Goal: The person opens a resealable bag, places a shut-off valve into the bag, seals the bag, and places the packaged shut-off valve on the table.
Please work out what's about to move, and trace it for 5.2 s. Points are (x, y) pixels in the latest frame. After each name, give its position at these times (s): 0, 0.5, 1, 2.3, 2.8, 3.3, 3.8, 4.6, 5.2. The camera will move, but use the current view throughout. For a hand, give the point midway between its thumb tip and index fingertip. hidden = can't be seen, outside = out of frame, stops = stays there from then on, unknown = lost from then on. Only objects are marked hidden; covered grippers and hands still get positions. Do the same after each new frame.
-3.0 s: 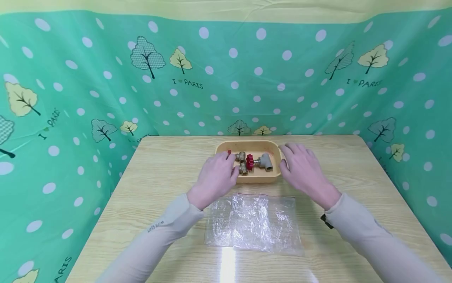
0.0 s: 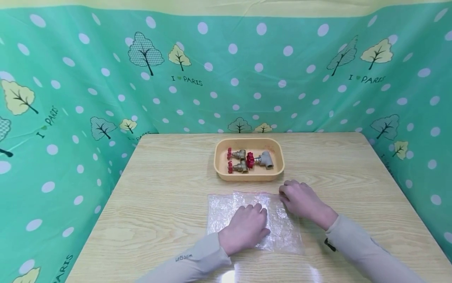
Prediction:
clear resealable plastic bag: (282, 224) (282, 224) (282, 224) (282, 223) (283, 223) (283, 223) (284, 220) (267, 203) (260, 201)
left hand: (263, 229) (264, 230) (265, 232) (265, 235) (265, 236) (265, 231) (269, 216) (271, 187) (265, 189)
right hand: (280, 199) (280, 200) (280, 198) (281, 200) (285, 200) (286, 199) (285, 197) (269, 190) (265, 189)

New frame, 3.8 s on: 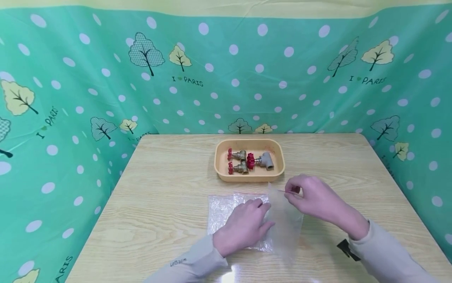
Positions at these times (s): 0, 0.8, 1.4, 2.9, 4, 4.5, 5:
clear resealable plastic bag: (285, 222) (268, 205) (261, 203) (258, 203) (259, 198) (259, 195) (264, 195)
left hand: (270, 217) (272, 189) (266, 190) (260, 190) (242, 191) (261, 187) (268, 191)
right hand: (286, 198) (270, 192) (266, 190) (260, 190) (280, 190) (273, 188) (273, 188)

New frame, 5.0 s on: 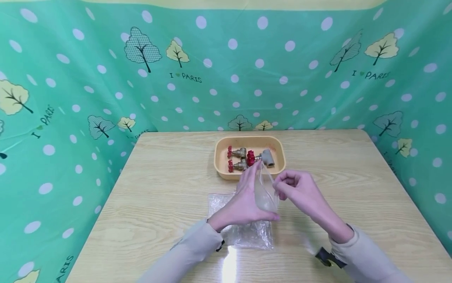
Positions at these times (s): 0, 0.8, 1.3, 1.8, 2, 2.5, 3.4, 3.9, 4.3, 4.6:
clear resealable plastic bag: (265, 195) (266, 192) (265, 190) (262, 189) (261, 190) (260, 186) (262, 189) stops
left hand: (269, 190) (270, 188) (270, 187) (259, 191) (260, 190) (270, 184) (265, 188) stops
right hand: (274, 187) (265, 195) (262, 188) (268, 185) (265, 188) (253, 193) (268, 168) (265, 145) (265, 151) (267, 159)

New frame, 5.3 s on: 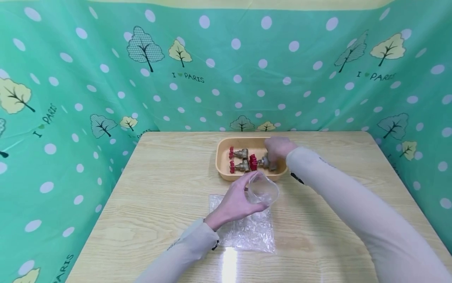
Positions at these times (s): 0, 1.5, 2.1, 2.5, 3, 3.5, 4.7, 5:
gray shut-off valve with red handwheel: (263, 162) (263, 163) (261, 159) (262, 156) (265, 157) (266, 156) (275, 148) (278, 152)
right hand: (268, 163) (269, 162) (262, 161) (261, 153) (263, 154) (265, 153) (275, 140) (278, 140)

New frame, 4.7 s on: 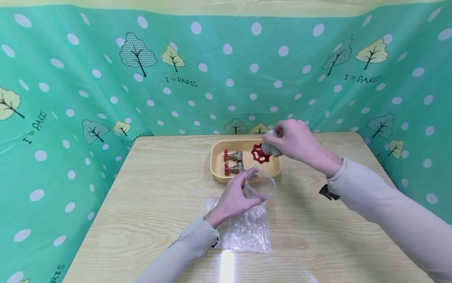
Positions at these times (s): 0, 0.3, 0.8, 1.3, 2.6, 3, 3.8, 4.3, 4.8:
clear resealable plastic bag: (259, 189) (259, 189) (260, 190) (259, 192) (261, 194) (260, 196) stops
gray shut-off valve with red handwheel: (266, 149) (269, 152) (267, 164) (264, 173) (264, 178) (264, 179) (262, 184) (262, 187) (260, 189)
left hand: (261, 184) (260, 184) (261, 186) (262, 186) (263, 185) (266, 185) stops
right hand: (267, 141) (270, 141) (266, 153) (262, 162) (263, 169) (261, 173) (259, 181) (260, 184) (262, 187)

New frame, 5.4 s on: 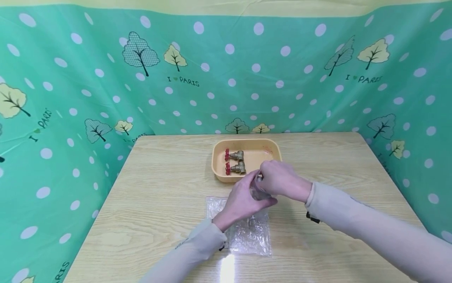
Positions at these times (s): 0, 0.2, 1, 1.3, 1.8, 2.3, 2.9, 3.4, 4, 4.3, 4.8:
gray shut-off valve with red handwheel: (259, 190) (258, 190) (254, 192) (254, 193) (255, 196) (256, 196) (256, 196) (256, 196) (259, 199) (261, 200) (263, 202)
left hand: (270, 186) (268, 184) (264, 184) (264, 185) (257, 179) (253, 172) (253, 171) (255, 174) (247, 176) (247, 181) (247, 186)
right hand: (262, 186) (260, 187) (256, 189) (255, 190) (259, 189) (264, 201) (262, 200) (263, 200) (273, 197) (280, 194) (281, 192)

